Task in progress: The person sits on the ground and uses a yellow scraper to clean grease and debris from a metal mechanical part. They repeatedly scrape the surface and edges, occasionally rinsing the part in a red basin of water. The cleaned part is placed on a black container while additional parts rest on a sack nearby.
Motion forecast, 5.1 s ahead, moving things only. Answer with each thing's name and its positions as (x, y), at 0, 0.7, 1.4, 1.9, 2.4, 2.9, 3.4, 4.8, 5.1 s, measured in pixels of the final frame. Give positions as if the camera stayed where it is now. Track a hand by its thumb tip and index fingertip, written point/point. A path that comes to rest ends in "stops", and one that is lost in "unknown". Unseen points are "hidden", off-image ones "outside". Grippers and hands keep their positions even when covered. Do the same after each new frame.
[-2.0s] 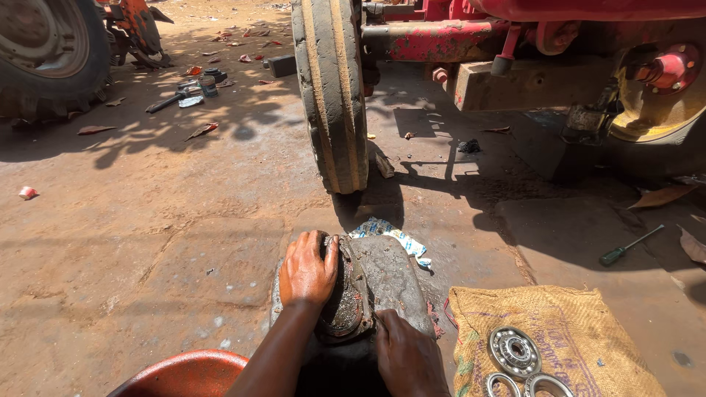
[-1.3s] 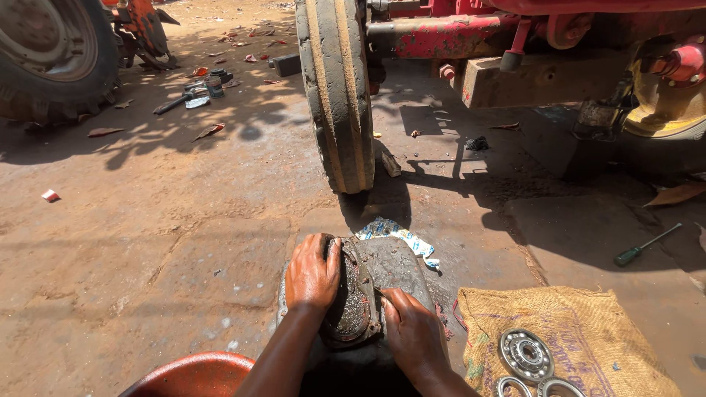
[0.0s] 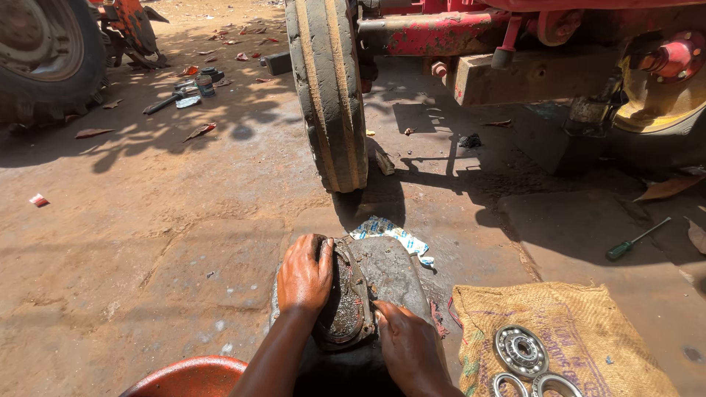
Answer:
small yellow scraper: (374, 303) (370, 297) (368, 287) (383, 314) (383, 314) (384, 310) (381, 325) (386, 300) (384, 313)
right hand: (384, 320)/(381, 301) (382, 310)/(377, 294) (376, 294)/(374, 277) (391, 315)/(400, 314) (382, 302)/(395, 302) (387, 309)/(385, 304) (391, 325)/(383, 323) (395, 304)/(384, 288) (399, 311)/(387, 302)

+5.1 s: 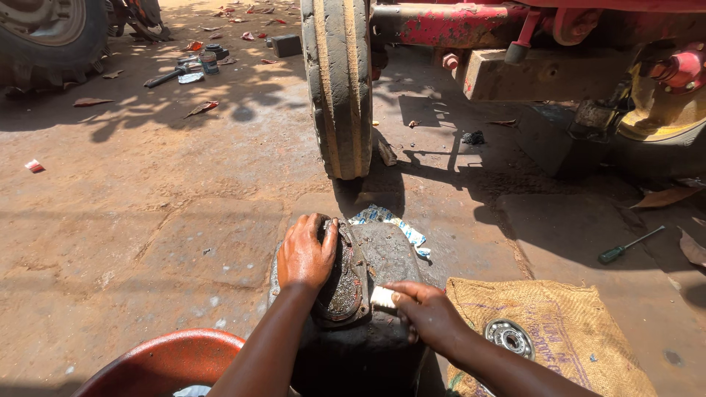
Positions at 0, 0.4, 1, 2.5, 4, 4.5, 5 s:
greasy metal housing cover: (342, 278) (343, 279) (343, 277) (363, 278) (346, 284) (346, 288) (356, 282)
small yellow scraper: (384, 298) (389, 285) (400, 271) (441, 262) (387, 253) (387, 256) (395, 264)
left hand: (337, 222)/(325, 223) (336, 222)/(323, 225) (338, 227)/(323, 224) (364, 261)/(335, 248) (356, 275)/(340, 249) (358, 280)/(346, 254) (359, 246)/(332, 251)
right hand: (399, 297)/(387, 288) (398, 296)/(386, 282) (410, 272)/(402, 263) (445, 264)/(441, 262) (382, 254)/(384, 256) (388, 252)/(383, 242) (398, 273)/(400, 271)

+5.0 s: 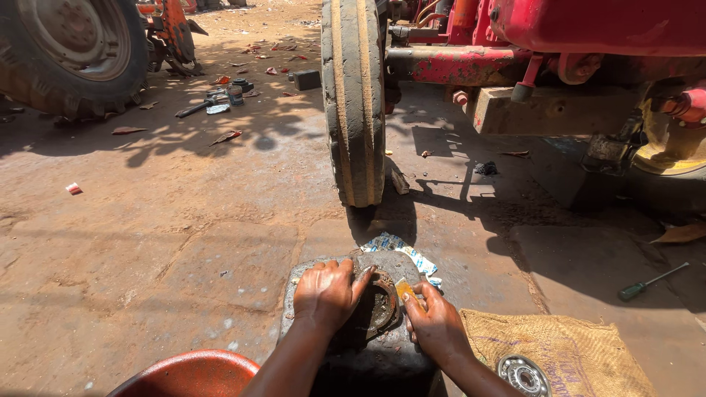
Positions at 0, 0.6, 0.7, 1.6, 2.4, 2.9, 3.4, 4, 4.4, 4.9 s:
small yellow scraper: (406, 292) (396, 287) (391, 283) (403, 288) (390, 285) (398, 284) (397, 292) (391, 281) (397, 286) (389, 274)
left hand: (371, 273)/(345, 278) (372, 273)/(358, 280) (369, 273)/(355, 281) (368, 270)/(354, 278) (364, 269)/(354, 278) (367, 271)/(354, 280) (364, 268)/(352, 277) (363, 268)/(352, 276) (365, 270)/(356, 271) (356, 263)/(347, 270)
right hand: (409, 301)/(411, 300) (401, 292)/(401, 297) (398, 292)/(404, 288) (399, 290)/(408, 283) (396, 282)/(402, 279) (401, 289)/(401, 300) (402, 292)/(398, 306) (394, 281)/(393, 299) (399, 288)/(404, 299) (392, 279)/(404, 288)

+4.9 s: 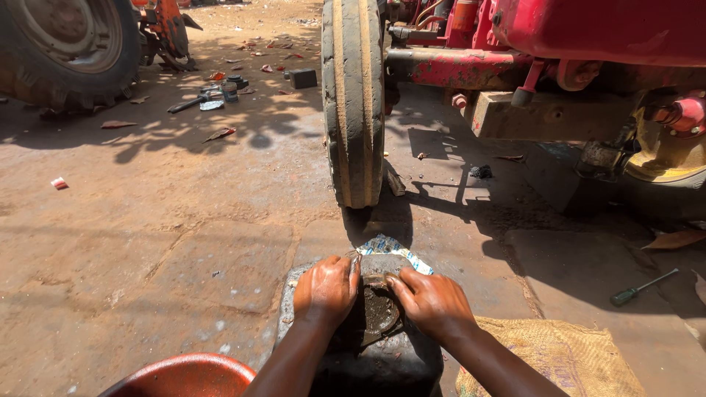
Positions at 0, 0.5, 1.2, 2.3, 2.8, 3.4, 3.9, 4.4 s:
small yellow scraper: (388, 279) (394, 287) (382, 276) (404, 312) (391, 323) (398, 304) (405, 306) (387, 272)
right hand: (391, 284)/(403, 293) (396, 288)/(403, 292) (392, 285)/(403, 295) (414, 316)/(418, 311) (396, 323)/(388, 338) (402, 306)/(397, 322) (405, 302)/(406, 322) (394, 285)/(387, 275)

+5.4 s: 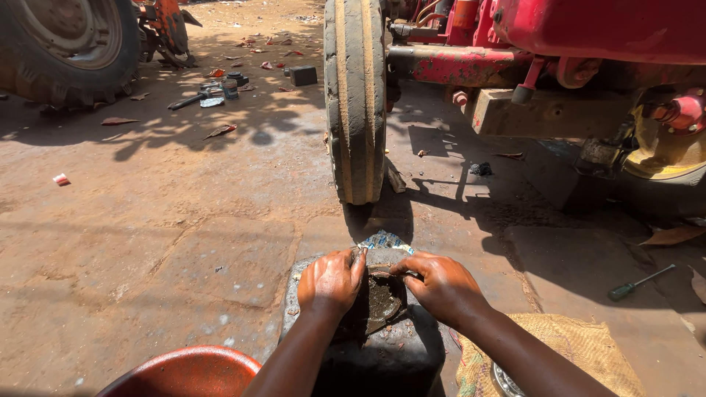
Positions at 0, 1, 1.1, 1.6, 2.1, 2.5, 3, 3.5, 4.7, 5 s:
greasy metal housing cover: (373, 300) (374, 301) (375, 300) (372, 301) (370, 305) (364, 299) (371, 296) (377, 291) (379, 286) (370, 288)
small yellow scraper: (397, 272) (419, 287) (422, 295) (417, 302) (424, 281) (432, 282) (410, 306) (393, 320) (392, 313) (392, 305)
left hand: (364, 258)/(349, 268) (363, 256)/(347, 266) (364, 257)/(348, 265) (363, 257)/(347, 269) (380, 278)/(355, 266) (367, 284)/(334, 265) (380, 276)/(350, 276) (383, 269)/(351, 267) (383, 264)/(352, 263) (380, 264)/(350, 265)
right hand: (410, 283)/(400, 276) (418, 298)/(417, 290) (407, 297)/(412, 290) (406, 306)/(416, 291) (411, 280)/(422, 287) (435, 291)/(429, 279) (410, 310)/(412, 311) (394, 313)/(399, 316) (396, 308)/(402, 315) (392, 302)/(399, 308)

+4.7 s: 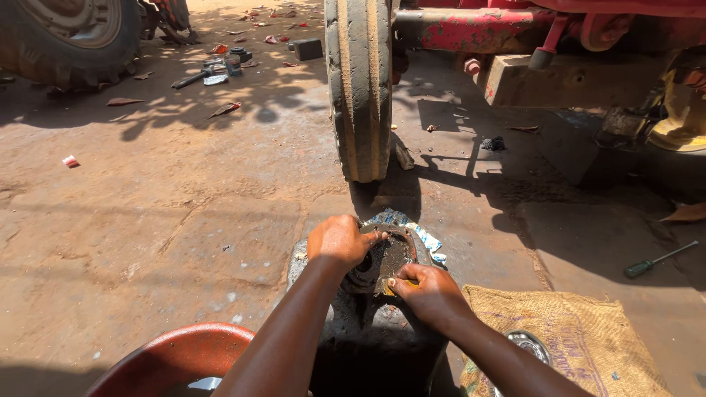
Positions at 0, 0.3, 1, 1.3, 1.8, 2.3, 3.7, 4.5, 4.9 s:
greasy metal housing cover: (379, 259) (370, 261) (380, 255) (371, 267) (367, 269) (371, 264) (366, 263) (371, 268) (362, 260)
small yellow scraper: (393, 286) (393, 278) (381, 293) (430, 250) (392, 292) (388, 288) (385, 286) (390, 289) (383, 258)
left hand: (384, 236)/(352, 236) (381, 237)/(350, 238) (382, 237)/(349, 244) (357, 260)/(325, 243) (363, 237)/(344, 238) (360, 233)/(349, 239) (359, 229)/(350, 238) (356, 228)/(346, 234) (362, 229)/(351, 234)
right hand: (397, 281)/(404, 287) (393, 275)/(401, 280) (370, 288)/(378, 290) (431, 247)/(435, 251) (400, 297)/(396, 289) (392, 295)/(400, 292) (390, 285)/(395, 277) (385, 276)/(389, 271) (391, 271)/(393, 263)

